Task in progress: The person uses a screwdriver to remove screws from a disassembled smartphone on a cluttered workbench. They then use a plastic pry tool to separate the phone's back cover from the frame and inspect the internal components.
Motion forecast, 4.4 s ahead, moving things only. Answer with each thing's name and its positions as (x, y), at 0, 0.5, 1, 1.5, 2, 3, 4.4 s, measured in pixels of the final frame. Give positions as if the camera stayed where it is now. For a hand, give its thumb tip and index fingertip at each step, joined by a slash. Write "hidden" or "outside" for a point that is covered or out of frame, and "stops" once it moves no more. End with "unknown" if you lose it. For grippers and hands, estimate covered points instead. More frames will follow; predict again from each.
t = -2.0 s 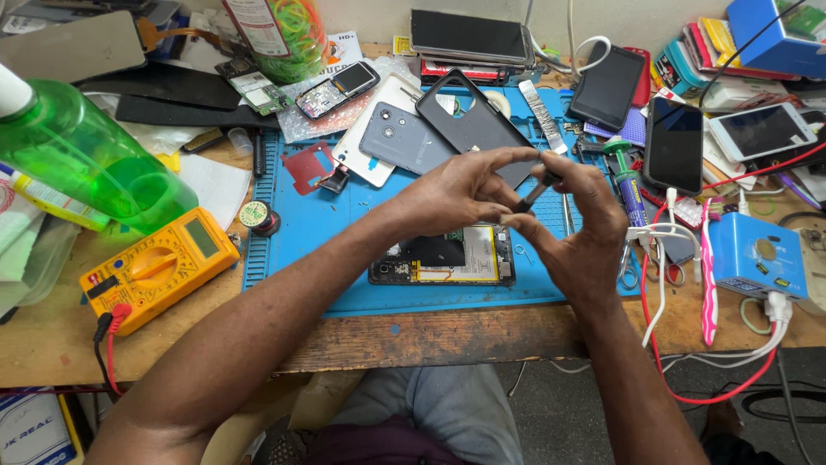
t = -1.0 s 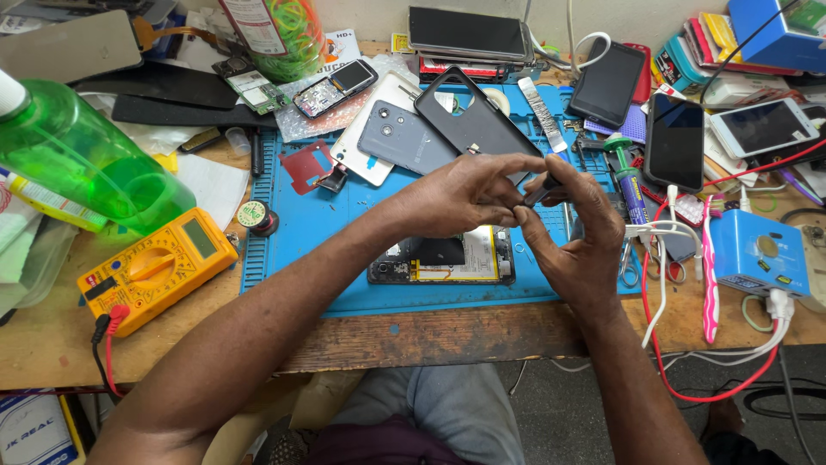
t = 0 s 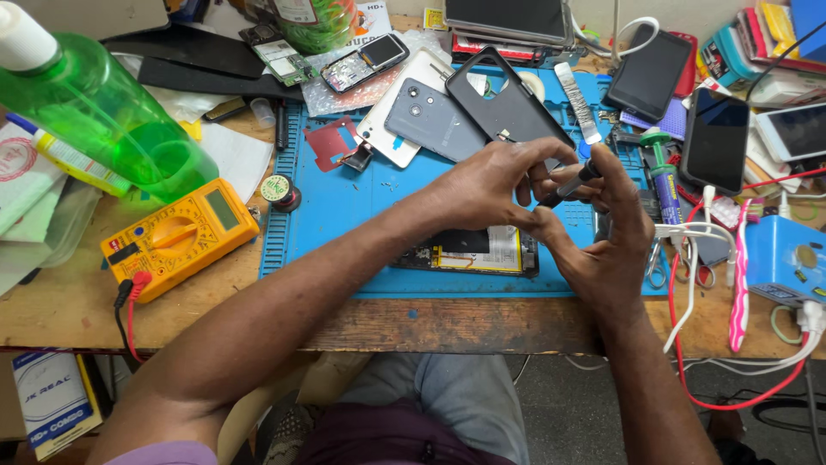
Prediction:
black precision screwdriver: (569, 186) (591, 183) (599, 228) (578, 237) (553, 247) stops
smartphone with exposed internals: (467, 249) (467, 249) (467, 249) (456, 243) (456, 258) (449, 224) (464, 219)
left hand: (542, 218)/(570, 155) (501, 212)/(514, 204) (382, 277)/(389, 194) (390, 275)/(393, 201) (383, 262)/(383, 241) (395, 258)/(394, 183) (355, 244)/(376, 173)
right hand: (545, 209)/(601, 145) (566, 198)/(658, 145) (592, 238)/(607, 185) (507, 291)/(510, 217) (524, 270)/(518, 246) (488, 278)/(483, 198) (495, 271)/(491, 204)

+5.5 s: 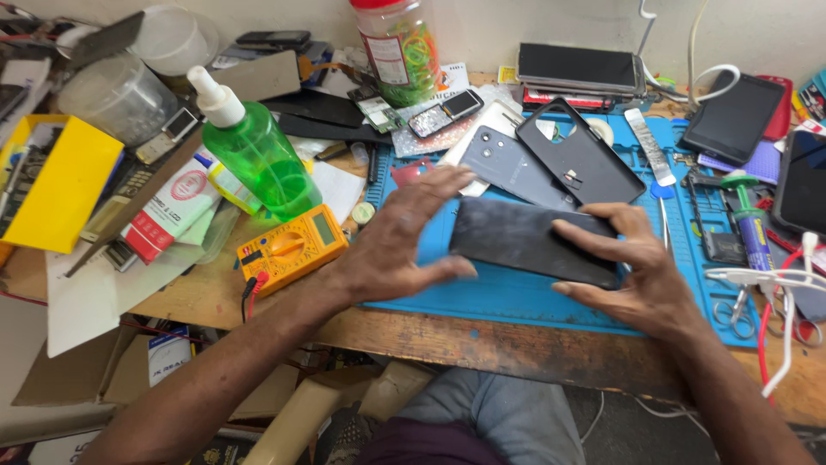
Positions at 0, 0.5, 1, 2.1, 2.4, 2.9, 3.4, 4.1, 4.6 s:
smartphone with exposed internals: (536, 242) (508, 251) (502, 251) (480, 258) (478, 262) (479, 265) (477, 267) (454, 244) (493, 226)
left hand: (470, 272)/(471, 179) (478, 288)/(508, 212) (472, 287)/(500, 214) (457, 236)/(506, 262) (460, 243)/(504, 267) (465, 247)/(501, 279) (471, 257)/(494, 283) (423, 214)/(483, 248) (475, 218)/(491, 220)
right hand: (559, 296)/(559, 228) (549, 332)/(607, 211) (554, 340)/(556, 241) (574, 244)/(571, 213) (555, 224)/(551, 183) (547, 223)/(541, 180) (539, 222)/(546, 174) (626, 189)/(644, 143) (637, 197)/(672, 203)

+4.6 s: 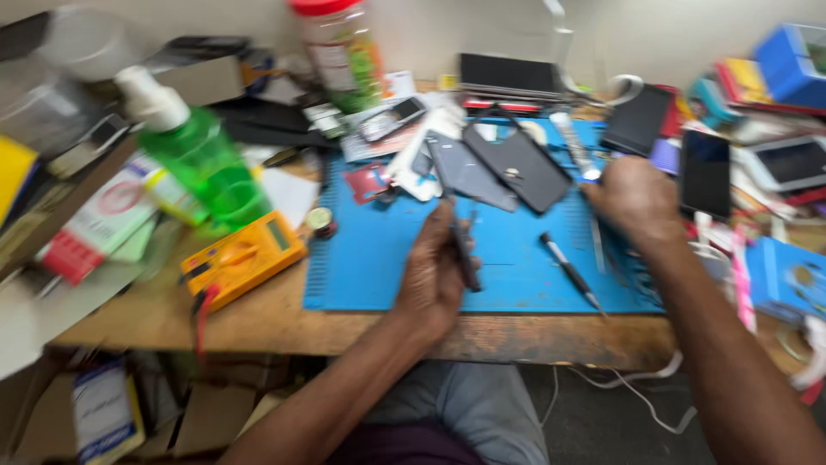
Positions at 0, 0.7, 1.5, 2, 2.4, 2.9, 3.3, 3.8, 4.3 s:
smartphone with exposed internals: (456, 220) (465, 228) (478, 224) (480, 220) (482, 220) (482, 221) (490, 221) stops
blue plastic pry pick: hidden (593, 188) (542, 268) (546, 264) (545, 259) (539, 244) (526, 203) (515, 177) (524, 177)
left hand: (440, 212)/(454, 214) (454, 222)/(464, 226) (490, 231)/(452, 204) (498, 234)/(453, 205) (505, 229)/(454, 203) (511, 229)/(462, 199) (520, 235)/(471, 194) stops
right hand: (577, 192)/(606, 197) (587, 197)/(601, 183) (544, 276)/(553, 254) (546, 272)/(557, 252) (545, 271)/(554, 250) (538, 253)/(549, 239) (527, 217)/(539, 196) (516, 188)/(530, 167) (528, 184)/(537, 167)

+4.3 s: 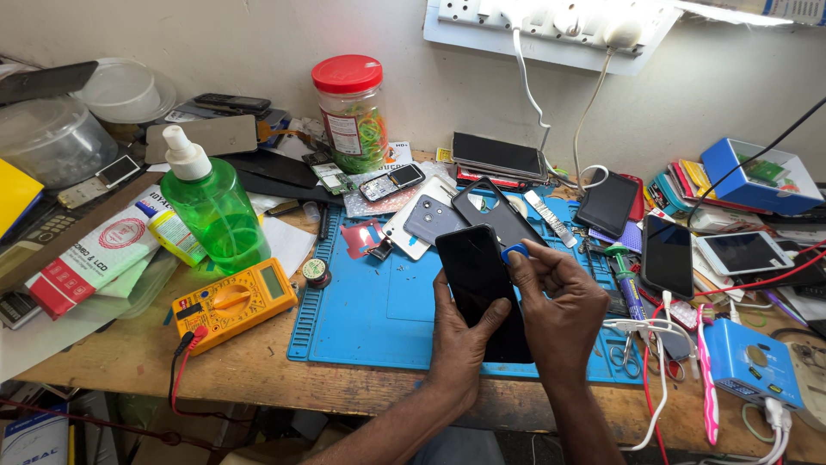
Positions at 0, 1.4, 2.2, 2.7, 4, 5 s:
smartphone with exposed internals: (484, 292) (504, 300) (496, 294) (484, 289) (524, 287) (527, 285)
blue plastic pry pick: (515, 252) (519, 262) (503, 254) (488, 246) (572, 268) (555, 256)
left hand: (506, 302)/(465, 261) (485, 254)/(494, 250) (481, 249)/(489, 253) (476, 247)/(486, 251) (556, 289)/(547, 259) (553, 283)/(554, 273)
right hand: (517, 257)/(525, 243) (513, 269)/(522, 250) (503, 261)/(511, 241) (492, 251)/(497, 236) (579, 274)/(585, 254) (566, 266)/(564, 243)

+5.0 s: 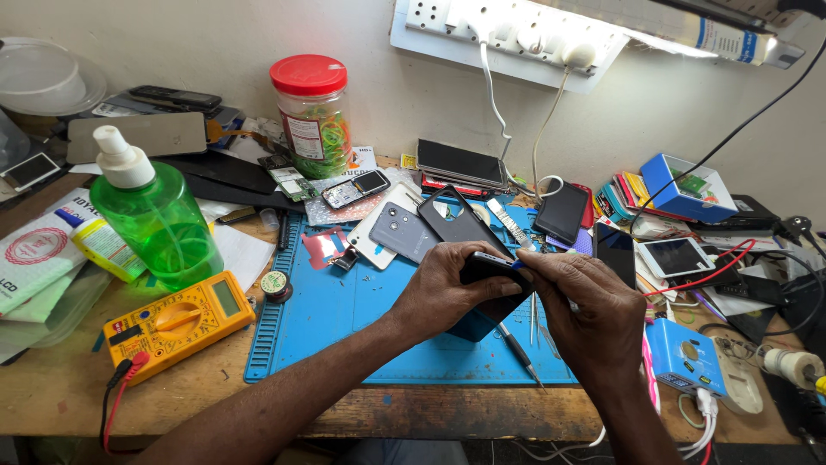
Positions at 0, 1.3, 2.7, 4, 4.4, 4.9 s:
smartphone with exposed internals: (490, 292) (483, 295) (440, 334) (436, 328) (430, 327) (412, 323)
blue plastic pry pick: (519, 264) (486, 258) (517, 345) hidden hidden hidden
left hand: (516, 290)/(516, 280) (512, 290)/(512, 281) (469, 347)/(478, 332) (407, 331)/(410, 310) (405, 328)/(404, 316) (401, 327)/(399, 312)
right hand: (529, 274)/(528, 251) (502, 272)/(497, 249) (514, 350)/(525, 343) (489, 336)/(490, 324) (454, 330)/(452, 316) (414, 322)/(408, 308)

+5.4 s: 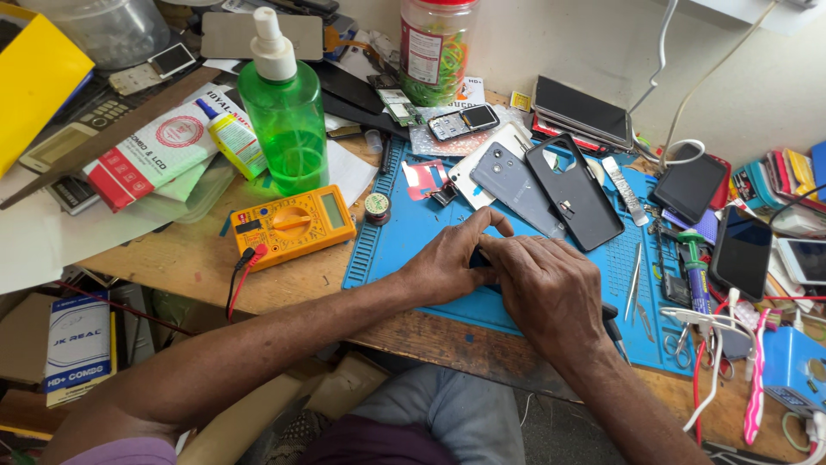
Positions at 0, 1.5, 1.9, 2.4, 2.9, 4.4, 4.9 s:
smartphone with exposed internals: (488, 265) (574, 284) (578, 283) (568, 276) (578, 246) (588, 243) (565, 279)
left hand: (500, 277)/(506, 234) (563, 256)/(575, 216) (571, 256)/(585, 207) (574, 251)/(577, 207) (586, 243)/(590, 194) (577, 291)/(640, 208) (548, 319)/(602, 316)
right hand: (495, 257)/(486, 241) (596, 313)/(588, 285) (594, 304)/(587, 271) (590, 301)/(587, 259) (588, 307)/(597, 257) (615, 259)/(620, 221) (584, 314)/(594, 287)

